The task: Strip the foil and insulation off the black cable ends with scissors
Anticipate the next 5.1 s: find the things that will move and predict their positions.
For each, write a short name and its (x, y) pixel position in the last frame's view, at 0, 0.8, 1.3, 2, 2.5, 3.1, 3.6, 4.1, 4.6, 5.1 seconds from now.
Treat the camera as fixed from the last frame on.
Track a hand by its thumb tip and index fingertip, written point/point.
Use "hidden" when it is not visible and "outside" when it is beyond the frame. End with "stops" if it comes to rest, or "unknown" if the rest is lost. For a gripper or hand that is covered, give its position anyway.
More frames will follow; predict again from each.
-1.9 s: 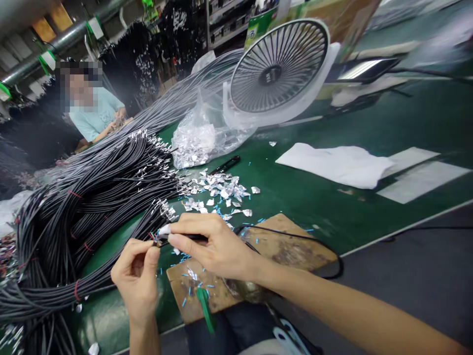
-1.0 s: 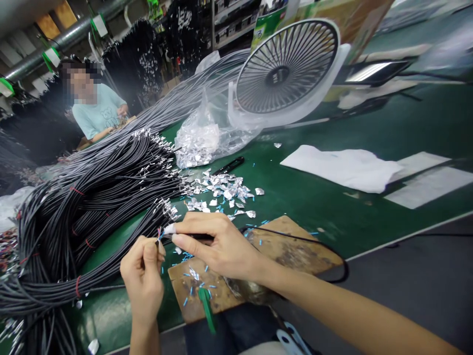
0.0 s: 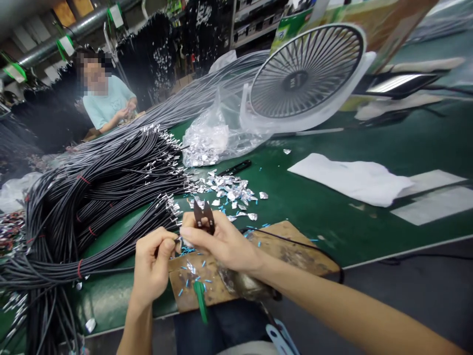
small dark thread snips: (205, 219) (207, 224) (198, 230) (208, 232) (205, 238) (212, 231) (209, 232) (206, 232) (200, 245) (240, 207)
black cable with foil end: (176, 242) (177, 244) (170, 242) (168, 237) (172, 241) (171, 236) (175, 235) (174, 232) (174, 233) (183, 249)
left hand: (175, 237)/(180, 258) (178, 238)/(183, 255) (172, 240)/(175, 254) (169, 237)/(170, 242) (170, 240)/(174, 248) (169, 234)/(170, 239) (175, 239)/(175, 240) (172, 238)/(174, 237) (170, 235)/(176, 238) (181, 241)/(181, 250)
right hand: (179, 232)/(194, 244) (179, 229)/(197, 248) (175, 226)/(188, 242) (184, 225)/(183, 233) (188, 232)/(185, 238) (186, 227)/(187, 234) (188, 227)/(187, 237) (187, 231)/(185, 234) (185, 235)/(187, 245) (212, 198)/(207, 221)

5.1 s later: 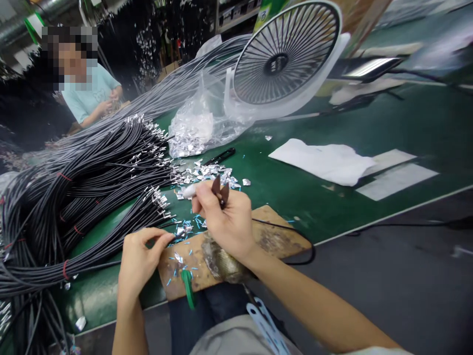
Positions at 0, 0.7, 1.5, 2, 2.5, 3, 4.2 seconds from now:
small dark thread snips: (221, 194) (173, 199) (160, 220) (163, 221) (164, 219) (163, 216) (153, 222)
black cable with foil end: hidden (139, 218) (136, 226) (139, 226) (142, 225) (137, 221) (130, 223)
left hand: (168, 232)/(168, 241) (140, 226)/(136, 211) (140, 229)/(141, 224) (139, 228)/(144, 226) (139, 228)/(145, 224) (138, 226)/(135, 223) (125, 225)/(137, 231)
right hand: (193, 187)/(190, 211) (151, 195)/(161, 214) (143, 218)/(141, 227) (146, 216)/(149, 231) (148, 215)/(149, 230) (145, 214)/(137, 208) (138, 219)/(137, 218)

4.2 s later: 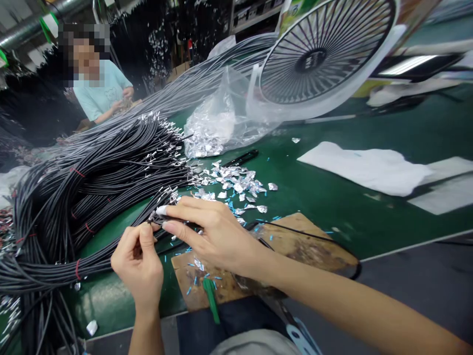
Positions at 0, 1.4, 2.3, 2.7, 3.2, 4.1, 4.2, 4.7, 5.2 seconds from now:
small dark thread snips: (177, 224) (193, 242) (194, 241) (200, 249) (204, 249) (212, 250) (211, 212) (186, 223) (192, 219)
black cable with foil end: (150, 223) (177, 245) (179, 248) (185, 247) (182, 244) (165, 228) (165, 221) (158, 222) (165, 222)
left hand: (145, 225)/(157, 232) (173, 237)/(166, 260) (183, 248)/(173, 271) (185, 245)/(175, 271) (185, 247)/(181, 271) (165, 228)/(167, 231) (163, 226)/(166, 227) (162, 222)/(152, 204) (164, 224)/(168, 221)
right hand: (162, 220)/(158, 218) (212, 228)/(206, 237) (197, 237)/(201, 236) (211, 246)/(210, 257) (214, 249)/(230, 264) (186, 247)/(198, 259) (190, 224)/(202, 239) (171, 219)/(168, 224) (178, 216)/(176, 224)

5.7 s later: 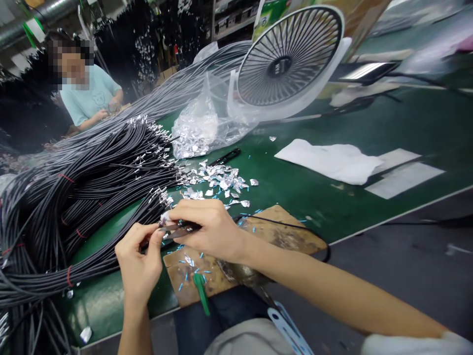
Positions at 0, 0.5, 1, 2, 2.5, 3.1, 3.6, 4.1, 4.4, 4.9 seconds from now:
small dark thread snips: (180, 229) (185, 209) (187, 224) (197, 217) (187, 216) (183, 227) (185, 217) (184, 229) (185, 229) (185, 225)
black cable with foil end: (159, 229) (162, 230) (160, 227) (160, 228) (157, 225) (161, 230) (148, 237) (146, 237) (147, 237) (148, 230)
left hand: (160, 230)/(165, 229) (163, 231)/(166, 231) (155, 228)/(160, 228) (158, 228)/(161, 226) (156, 227)/(156, 221) (160, 233)/(168, 231) (147, 235)/(148, 235) (142, 236)/(150, 253) (145, 237)/(153, 252) (145, 236)/(149, 234)
right hand: (168, 223)/(165, 226) (167, 220)/(182, 230) (168, 222)/(172, 233) (173, 217)/(176, 230) (166, 214)/(175, 228) (171, 223)/(171, 232) (167, 223)/(156, 208) (165, 228)/(155, 232) (166, 226)/(157, 236) (167, 221)/(157, 226)

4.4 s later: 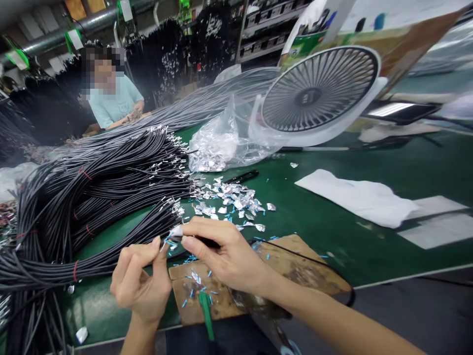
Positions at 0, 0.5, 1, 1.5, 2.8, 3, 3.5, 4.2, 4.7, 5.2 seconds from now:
small dark thread snips: (202, 242) (203, 237) (203, 232) (194, 219) (210, 217) (207, 226) (208, 225) (205, 237) stops
black cable with foil end: (162, 243) (163, 236) (168, 240) (176, 237) (177, 240) (177, 242) (173, 238) (168, 238) stops
left hand: (159, 242)/(165, 259) (158, 241)/(162, 239) (164, 241)/(168, 243) (176, 241)/(179, 243) (176, 243)/(181, 247) (177, 245)/(181, 248) (171, 241)/(172, 241) (165, 242)/(168, 240) (164, 240)/(165, 239) (165, 229)/(163, 258)
right hand: (183, 235)/(172, 243) (185, 230)/(172, 233) (180, 227)/(185, 235) (179, 230)/(188, 236) (183, 219)/(190, 230) (182, 229)/(193, 244) (187, 225)/(188, 236) (180, 234)/(170, 238) (181, 230)/(172, 233) (183, 231)/(171, 230)

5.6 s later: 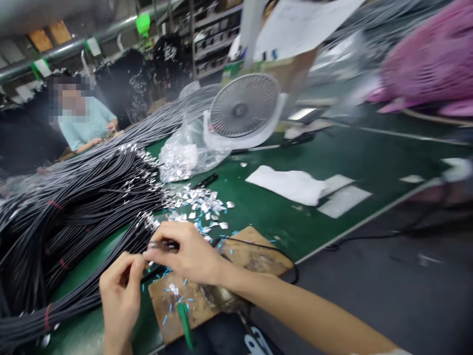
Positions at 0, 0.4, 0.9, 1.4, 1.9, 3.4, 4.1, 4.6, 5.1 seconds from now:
small dark thread snips: (164, 246) (164, 244) (167, 229) (187, 213) (177, 238) (179, 241) (168, 231) (178, 241) (178, 247)
black cable with foil end: (143, 254) (143, 258) (146, 255) (147, 261) (149, 255) (149, 252) (155, 263) (146, 259) (148, 260)
left hand: (144, 253)/(149, 268) (147, 237)/(151, 246) (147, 259)/(150, 268) (143, 261)/(144, 270) (147, 259)/(147, 267) stops
right hand: (147, 251)/(154, 254) (146, 254)/(151, 257) (146, 256)/(157, 261) (164, 215)/(167, 225) (159, 239)/(162, 253) (161, 241)/(165, 257) (164, 254)/(171, 262) (160, 252)/(157, 257) (160, 248)/(155, 256)

